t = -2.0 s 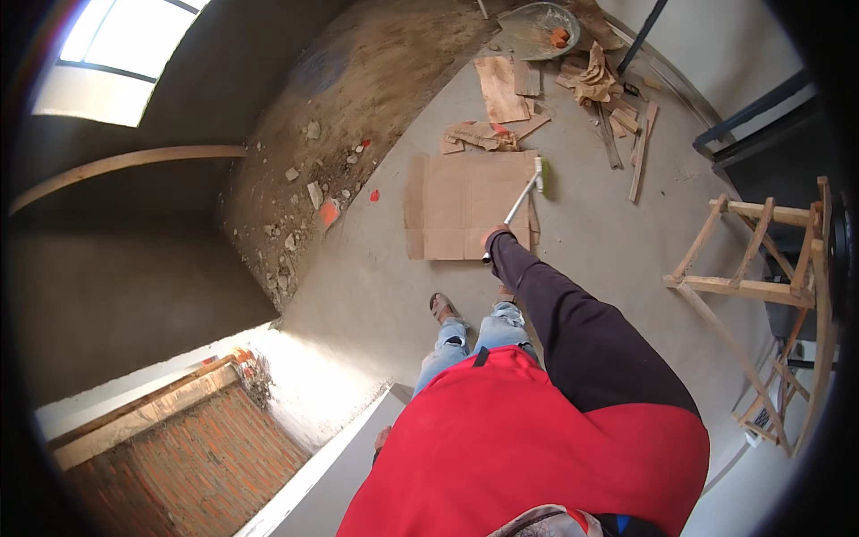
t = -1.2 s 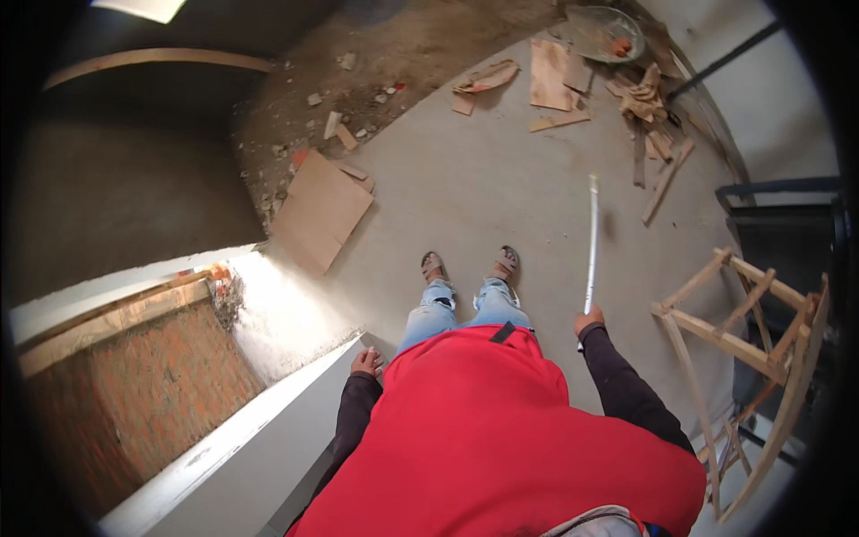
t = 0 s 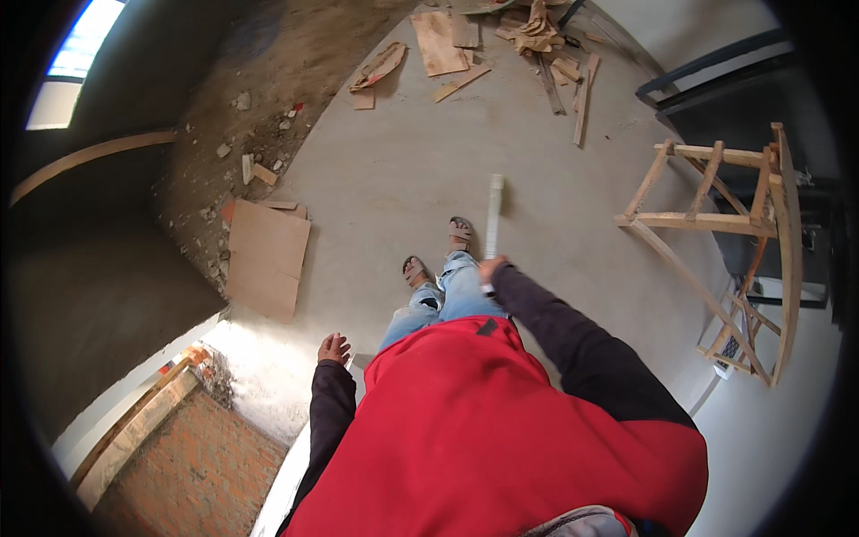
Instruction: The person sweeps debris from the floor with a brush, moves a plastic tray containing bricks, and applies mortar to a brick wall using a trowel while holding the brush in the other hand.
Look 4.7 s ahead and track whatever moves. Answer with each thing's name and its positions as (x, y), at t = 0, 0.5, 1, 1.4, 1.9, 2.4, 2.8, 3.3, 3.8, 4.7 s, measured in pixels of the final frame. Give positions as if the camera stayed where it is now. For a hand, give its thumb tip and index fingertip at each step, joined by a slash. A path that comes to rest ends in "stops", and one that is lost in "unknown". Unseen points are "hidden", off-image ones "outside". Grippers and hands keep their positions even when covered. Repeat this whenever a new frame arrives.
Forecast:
white-handled broom with green bristles: (493, 224) (522, 244) (497, 215) (641, 172) (597, 135) (665, 114) (679, 117) (625, 97) (644, 63) (602, 67)
long wooden slat: (585, 99) (585, 99) (585, 99) (585, 99) (590, 88) (573, 94) (573, 94) (541, 73) (399, 130) (399, 130)
left hand: (338, 334)/(339, 334) (324, 338)/(327, 339) (332, 296)/(333, 298) (354, 267)/(353, 270) (443, 254)/(431, 261) (453, 134)/(442, 142) (518, 134)/(504, 144) (557, 137)/(542, 147) (568, 185)/(555, 196) (568, 182)/(557, 194)
right hand: (480, 268)/(481, 269) (518, 305)/(518, 302) (517, 270)/(515, 275) (619, 203)/(620, 205) (586, 181)/(585, 181) (666, 156)/(664, 157) (671, 137)/(671, 140) (641, 145)/(637, 145) (673, 111)/(670, 110) (617, 112)/(615, 113)

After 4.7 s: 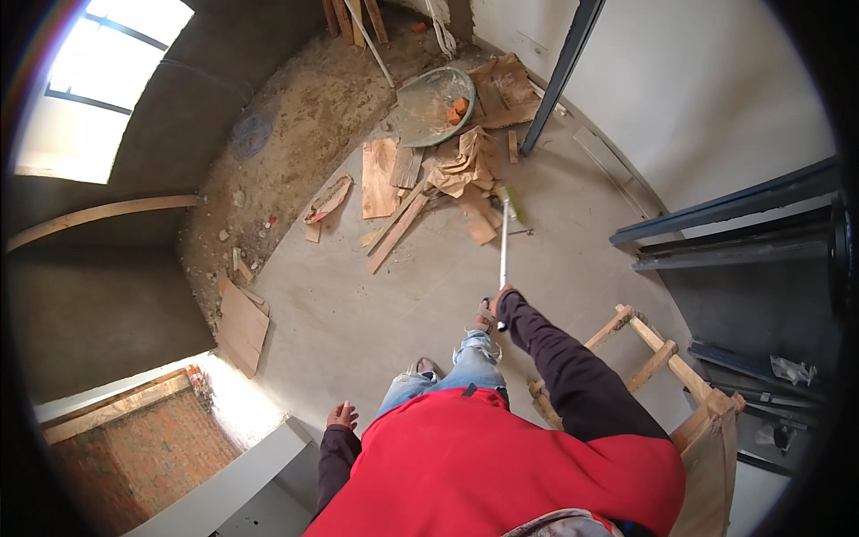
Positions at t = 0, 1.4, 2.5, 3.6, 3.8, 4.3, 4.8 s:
white-handled broom with green bristles: (505, 246) (397, 292) (448, 217) (462, 186) (435, 182) (500, 136) (525, 108)
crumpled brown paper: (460, 164) (460, 164) (423, 189) (282, 198) stops
left hand: (346, 403)/(347, 404) (327, 393)/(332, 394) (327, 386)/(332, 389) (341, 367)/(345, 370) (337, 329)/(341, 333) (373, 176)/(375, 187) (449, 125)/(460, 144)
right hand: (498, 311)/(502, 308) (418, 348)/(422, 345) (447, 266)/(450, 261) (489, 246)/(492, 245) (470, 238)/(474, 241) (529, 215)/(535, 220) (537, 164)/(543, 170)

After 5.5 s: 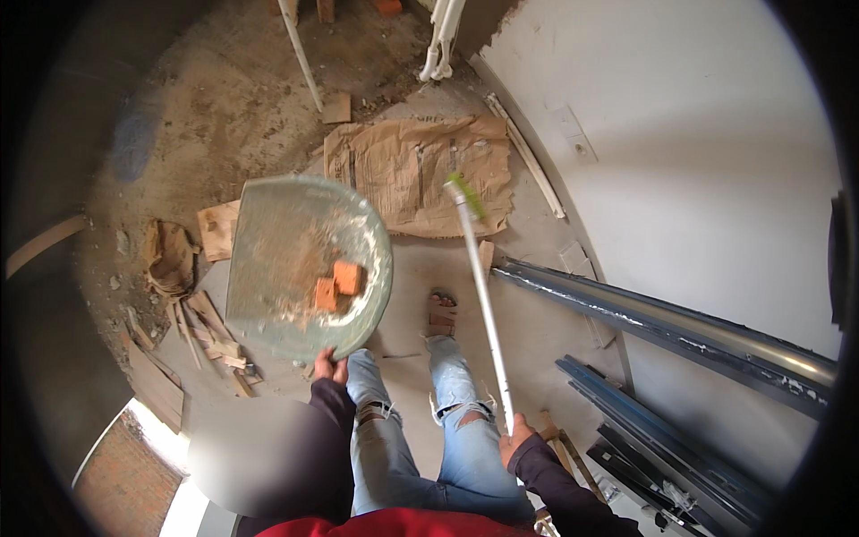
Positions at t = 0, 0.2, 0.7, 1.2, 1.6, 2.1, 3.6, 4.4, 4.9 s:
white-handled broom with green bristles: (485, 298) (416, 329) (474, 238) (400, 300) (429, 222) (532, 314) (488, 369) (347, 382) (325, 215)
green plastic tray with brick pieces: (309, 266) (257, 331) (233, 375) (230, 367) (236, 370) (249, 356) (475, 175) (464, 166) (464, 166)
large flattened brown paper sack: (419, 175) (419, 175) (368, 196) (242, 273) stops
short wooden block: (486, 256) (486, 256) (486, 256) (486, 256) (486, 256) (486, 256) (425, 272) (323, 273) hidden
left hand: (332, 347)/(335, 341) (300, 402)/(299, 393) (295, 436)/(292, 427) (293, 438)/(290, 428) (292, 443)/(288, 434) (298, 434)/(296, 426) (489, 224)/(494, 226) (282, 435)/(286, 432) (266, 452)/(271, 443)
right hand: (507, 438)/(516, 428) (491, 468)/(500, 456) (497, 328)/(499, 325) (469, 425)/(475, 416) (445, 328)/(451, 320) (525, 409)/(527, 408) (527, 492)/(532, 490) (398, 462)/(401, 463) (399, 325)/(411, 313)

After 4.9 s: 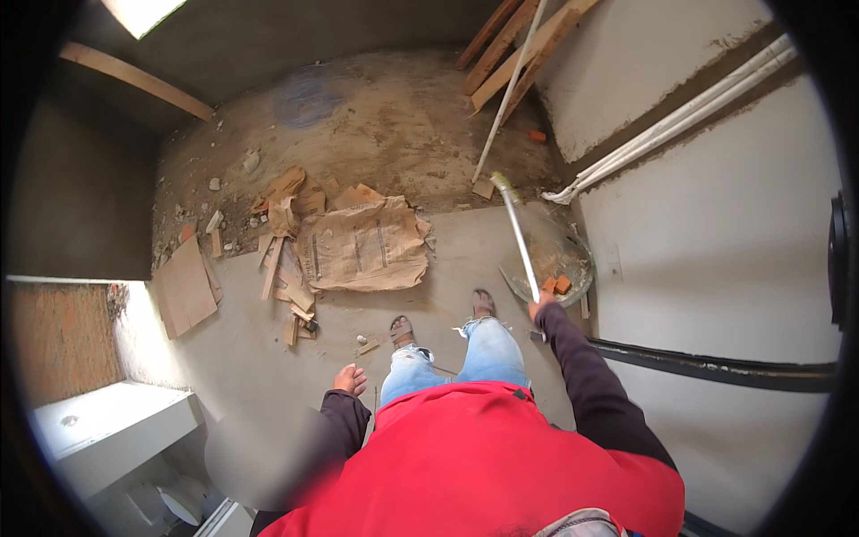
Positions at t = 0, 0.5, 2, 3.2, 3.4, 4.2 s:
white-handled broom with green bristles: (519, 242) (523, 213) (434, 199) (369, 243) (316, 242) (328, 252)
large flattened brown paper sack: (365, 246) (365, 246) (365, 246) (351, 252) (309, 248) (208, 245)
left hand: (351, 370)/(353, 368) (388, 422)/(388, 422) (448, 440)/(444, 439) (378, 440)/(380, 438) (380, 448)/(383, 448) (379, 414)/(383, 412)
right hand: (529, 303)/(532, 302) (544, 246)/(546, 246) (470, 247)/(470, 246) (355, 272)/(356, 270) (305, 269)/(309, 266) (386, 252)/(388, 257)

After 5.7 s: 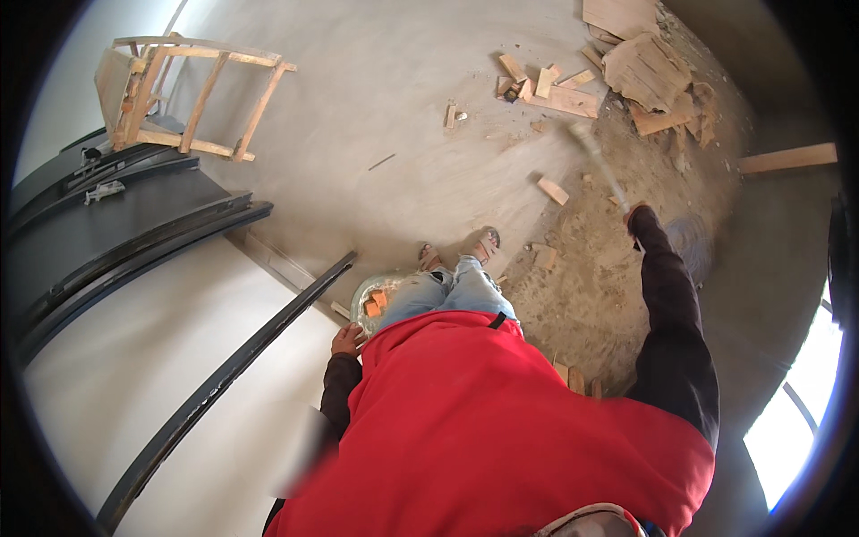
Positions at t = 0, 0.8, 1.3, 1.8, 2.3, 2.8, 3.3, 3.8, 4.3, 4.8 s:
white-handled broom with green bristles: (607, 175) (584, 213) (467, 213) (505, 246) (553, 167) (503, 133) (468, 102) (532, 97) (643, 81) (526, 45)
short wooden block: (553, 191) (565, 178) stops
left hand: (355, 326)/(355, 323) (345, 285)/(346, 284) (349, 253)/(353, 254) (397, 331)/(397, 330) (386, 305)/(387, 305) (321, 216)/(323, 219) (340, 200)/(342, 204) (345, 183)/(346, 188) (363, 143)/(360, 149) (365, 143)/(363, 149)
right hand: (623, 225)/(626, 229) (590, 260)/(592, 266) (499, 257)/(498, 260) (545, 268)/(547, 270) (581, 210)/(579, 214) (530, 160)/(525, 164) (497, 161)/(499, 166) (552, 127)/(557, 129) (645, 105)/(648, 107) (545, 80)/(546, 86)

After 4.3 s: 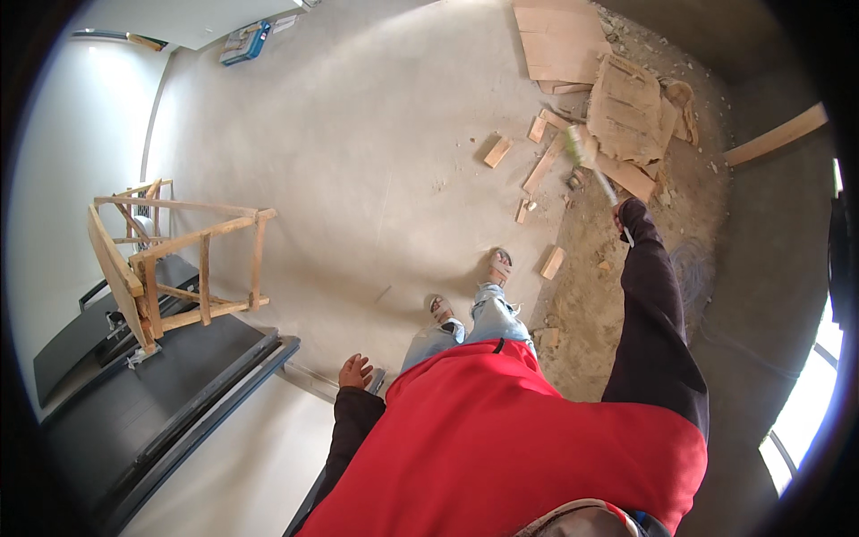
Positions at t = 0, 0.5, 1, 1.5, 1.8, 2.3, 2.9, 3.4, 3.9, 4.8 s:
white-handled broom with green bristles: (604, 185) (471, 213) (513, 181) (475, 152) (479, 145) (557, 113) (535, 98) (466, 242) (571, 124) (569, 156)
left hand: (360, 357)/(360, 355) (362, 352)/(362, 350) (314, 286)/(317, 286) (312, 261)/(314, 262) (324, 208)/(326, 211) (324, 193)/(325, 193) (312, 94)/(314, 99) (362, 38)/(363, 44) outside outside
right hand: (610, 213)/(613, 218) (498, 252)/(500, 258) (535, 207)/(533, 211) (493, 203)/(494, 211) (494, 174)/(496, 179) (545, 163)/(547, 170) (510, 154)/(510, 162) (405, 230)/(409, 234) (537, 101)/(530, 101) (521, 134)/(518, 134)

